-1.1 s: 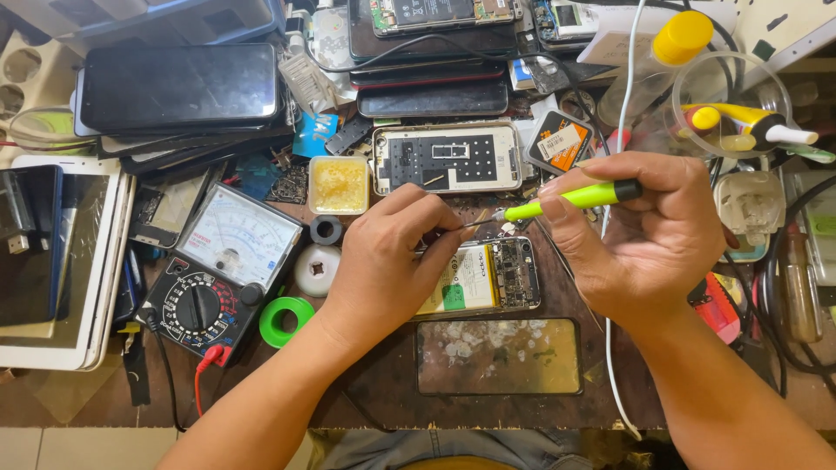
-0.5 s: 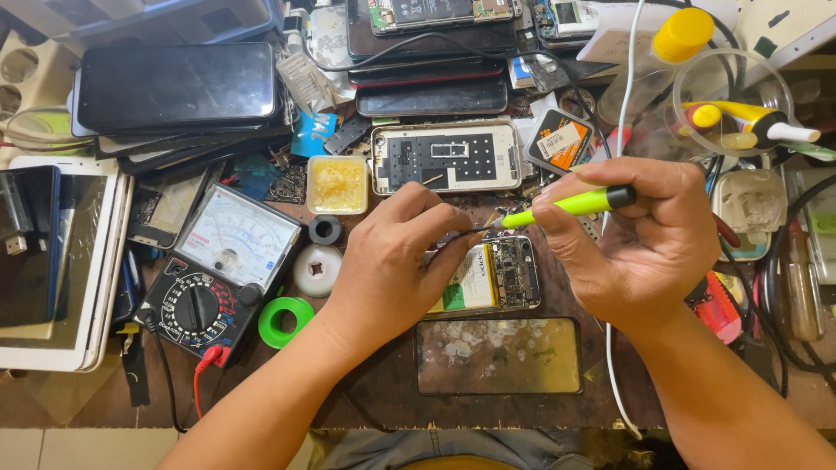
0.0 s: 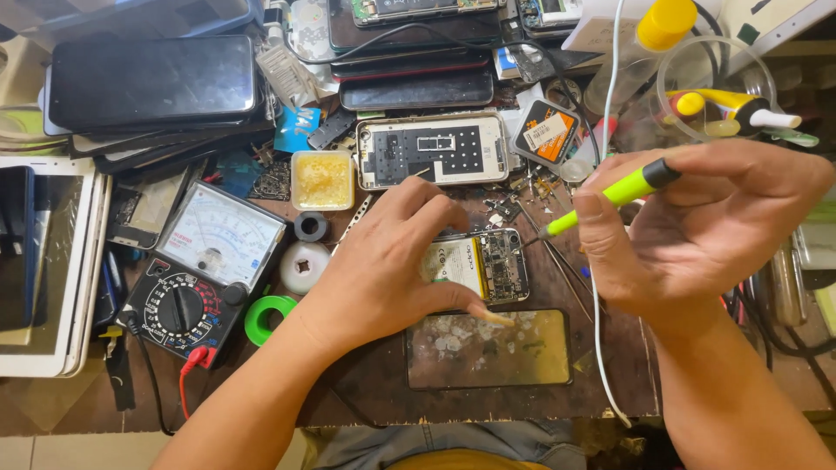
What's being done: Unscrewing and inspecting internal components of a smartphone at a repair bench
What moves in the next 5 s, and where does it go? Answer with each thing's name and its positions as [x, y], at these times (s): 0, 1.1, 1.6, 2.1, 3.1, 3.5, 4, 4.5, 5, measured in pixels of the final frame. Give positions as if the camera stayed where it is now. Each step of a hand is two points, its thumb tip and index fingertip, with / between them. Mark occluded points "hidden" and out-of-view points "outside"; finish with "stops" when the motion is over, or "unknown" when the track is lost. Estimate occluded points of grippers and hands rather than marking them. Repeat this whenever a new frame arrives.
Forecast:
neon green precision screwdriver: [607, 198] [537, 263] [534, 262] [530, 264] [535, 283] [533, 291] [537, 279] [524, 286] [531, 293]
left hand: [489, 313]/[463, 230] [484, 332]/[456, 256] [484, 335]/[455, 257] [485, 333]/[453, 256] [484, 333]/[455, 255] [483, 329]/[454, 257] stops
right hand: [580, 186]/[691, 162] [522, 265]/[558, 237] [517, 265]/[556, 236] [510, 269]/[539, 241] [525, 313]/[556, 286] [524, 338]/[556, 295] [529, 307]/[563, 279] [536, 304]/[545, 284] [521, 330]/[556, 298]

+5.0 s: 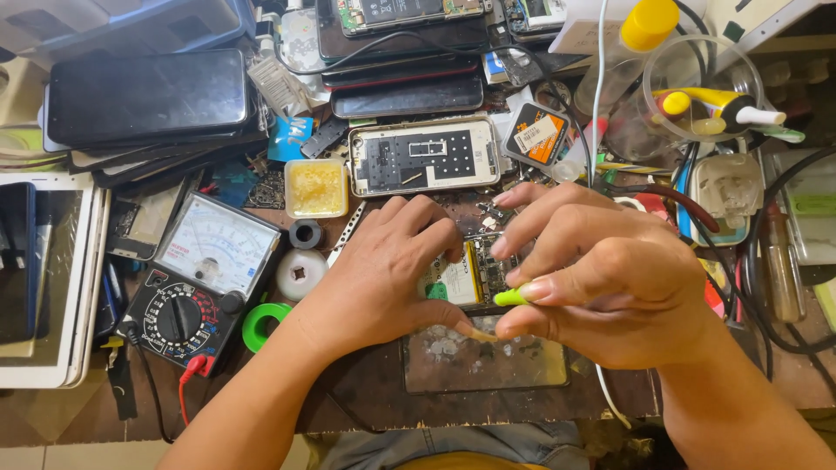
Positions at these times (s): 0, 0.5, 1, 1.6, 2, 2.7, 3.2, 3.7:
neon green precision screwdriver: [515, 296] [508, 289] [518, 292] [507, 297] [504, 299] [513, 278] [702, 224] [631, 311]
right hand: [506, 333]/[538, 301] [516, 298]/[524, 283] [507, 323]/[545, 297] [513, 320]/[530, 304] [512, 312]/[525, 296] [503, 309]/[533, 268] [707, 256]/[783, 246] [643, 375]/[631, 368]

